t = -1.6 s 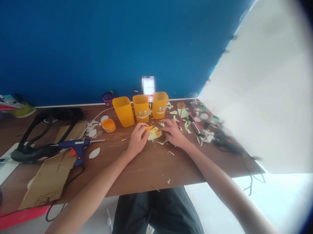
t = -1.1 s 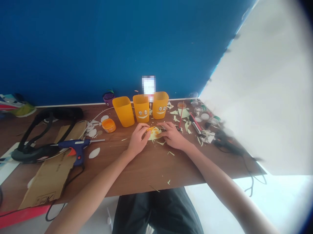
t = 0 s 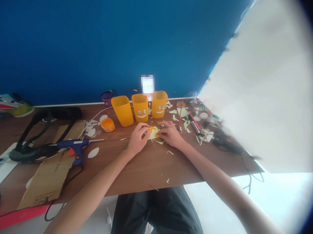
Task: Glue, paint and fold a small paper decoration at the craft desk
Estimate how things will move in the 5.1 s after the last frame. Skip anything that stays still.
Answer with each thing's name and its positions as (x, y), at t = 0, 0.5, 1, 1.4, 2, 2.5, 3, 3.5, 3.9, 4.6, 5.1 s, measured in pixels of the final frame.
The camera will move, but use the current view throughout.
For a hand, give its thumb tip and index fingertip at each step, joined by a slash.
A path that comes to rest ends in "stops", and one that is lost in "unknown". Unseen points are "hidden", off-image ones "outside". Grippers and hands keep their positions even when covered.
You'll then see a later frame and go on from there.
left hand: (150, 131)/(152, 131) (151, 132)/(152, 133) (152, 133)/(154, 138) (152, 134)/(154, 138) (154, 134)/(153, 133) (153, 134)/(154, 133) (153, 134)/(154, 134) (154, 134)/(154, 132) (154, 134)/(153, 133) (152, 132)/(153, 134) (154, 135)/(158, 131)
right hand: (158, 135)/(158, 135) (160, 129)/(157, 127) (157, 134)/(152, 132) (157, 134)/(152, 134) (160, 131)/(155, 132) (160, 132)/(155, 133) (160, 133)/(155, 134) (159, 131)/(157, 134) (157, 133)/(156, 136) (159, 136)/(153, 136) (157, 132)/(156, 137)

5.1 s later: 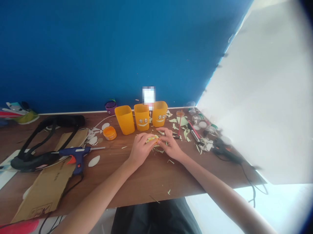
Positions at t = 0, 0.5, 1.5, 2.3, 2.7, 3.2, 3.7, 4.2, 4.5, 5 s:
left hand: (155, 144)/(159, 140) (153, 143)/(158, 139) (155, 143)/(156, 146) (150, 141)/(151, 137) (152, 143)/(152, 145) (151, 141)/(150, 141) (150, 140)/(148, 141) (149, 142)/(150, 138) stops
right hand: (158, 141)/(157, 145) (158, 141)/(156, 145) (158, 144)/(157, 147) (155, 146)/(156, 139) (157, 142)/(157, 144) (159, 139)/(160, 140) (162, 135)/(161, 136) (158, 140)/(157, 135) (155, 142)/(156, 135) (158, 139)/(157, 140)

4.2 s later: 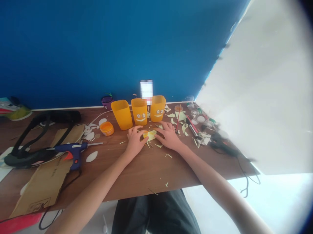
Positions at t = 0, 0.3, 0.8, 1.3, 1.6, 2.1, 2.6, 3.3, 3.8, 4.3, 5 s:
pale yellow paper piece with orange paint: (151, 135) (151, 135) (151, 137) (158, 128) (156, 131) (151, 137) (153, 135) (154, 133) (151, 135) (152, 133) (150, 132)
left hand: (147, 137)/(148, 133) (148, 138)/(147, 134) (149, 137)/(147, 133) (145, 143)/(145, 141) (147, 141)/(146, 142) (151, 139)/(150, 134) (150, 137)/(148, 138) (152, 136)/(153, 135) (151, 136)/(152, 136) (150, 136)/(154, 135) (148, 134)/(149, 136)
right hand: (156, 135)/(154, 130) (153, 137)/(154, 130) (156, 134)/(155, 135) (165, 127)/(165, 129) (161, 130)/(162, 133) (154, 137)/(155, 140) (154, 140)/(152, 137) (155, 136)/(153, 136) (158, 135)/(151, 133) (157, 136)/(152, 133) (154, 137)/(153, 130)

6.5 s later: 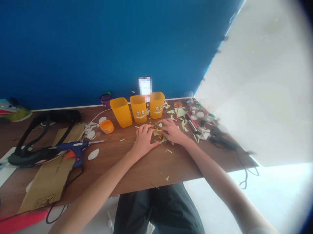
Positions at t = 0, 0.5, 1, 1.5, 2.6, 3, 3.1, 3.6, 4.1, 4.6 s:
pale yellow paper piece with orange paint: (156, 133) (158, 137) (157, 136) (155, 134) (148, 128) stops
left hand: (160, 142)/(157, 131) (159, 141)/(156, 142) (157, 139)/(154, 140) (158, 139)/(157, 134) (147, 131)/(148, 130) (146, 130)/(147, 128) stops
right hand: (160, 132)/(161, 135) (158, 139)/(159, 140) (158, 140)/(158, 139) (155, 135)/(157, 138) (162, 139)/(163, 138) (161, 137)/(161, 133) (165, 134)/(161, 129) (163, 126)/(164, 120) (175, 115)/(177, 112) (208, 109)/(213, 108)

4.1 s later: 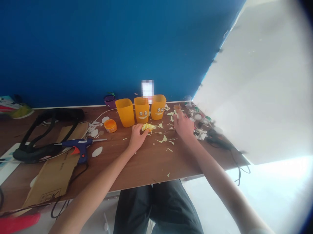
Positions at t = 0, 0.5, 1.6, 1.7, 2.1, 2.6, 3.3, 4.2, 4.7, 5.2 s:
pale yellow paper piece with orange paint: (149, 127) (149, 128) (150, 128) (149, 129) (150, 129) (151, 130) (152, 130) (159, 135) (161, 139) hidden
left hand: (148, 129)/(148, 127) (148, 130)/(149, 127) (149, 130)/(149, 128) (149, 130)/(149, 128) (149, 130)/(150, 128) (151, 131)/(151, 129) (153, 132)/(157, 131) (159, 138)/(158, 133) (158, 140)/(161, 141) (158, 146)/(154, 127)
right hand: (175, 116)/(177, 114) (205, 112)/(209, 111) (180, 127)/(176, 125) (188, 128)/(184, 125) (201, 134)/(198, 128) (193, 121)/(191, 121) (153, 133)/(150, 129) (158, 128)/(157, 130) (162, 123)/(162, 130) unknown

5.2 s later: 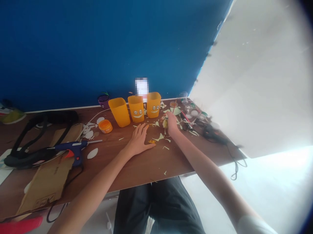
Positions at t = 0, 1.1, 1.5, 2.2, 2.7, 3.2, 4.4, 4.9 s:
handful of paper scraps: (155, 140) (146, 137) (138, 136) (141, 135) (138, 133) (126, 129) (124, 128) (145, 137)
left hand: (154, 145)/(150, 126) (136, 124)/(141, 121) (123, 123)/(129, 122) (141, 125)/(148, 127) (136, 124)/(138, 129) (125, 116)/(127, 120) (122, 116)/(129, 118) (142, 125)/(146, 129)

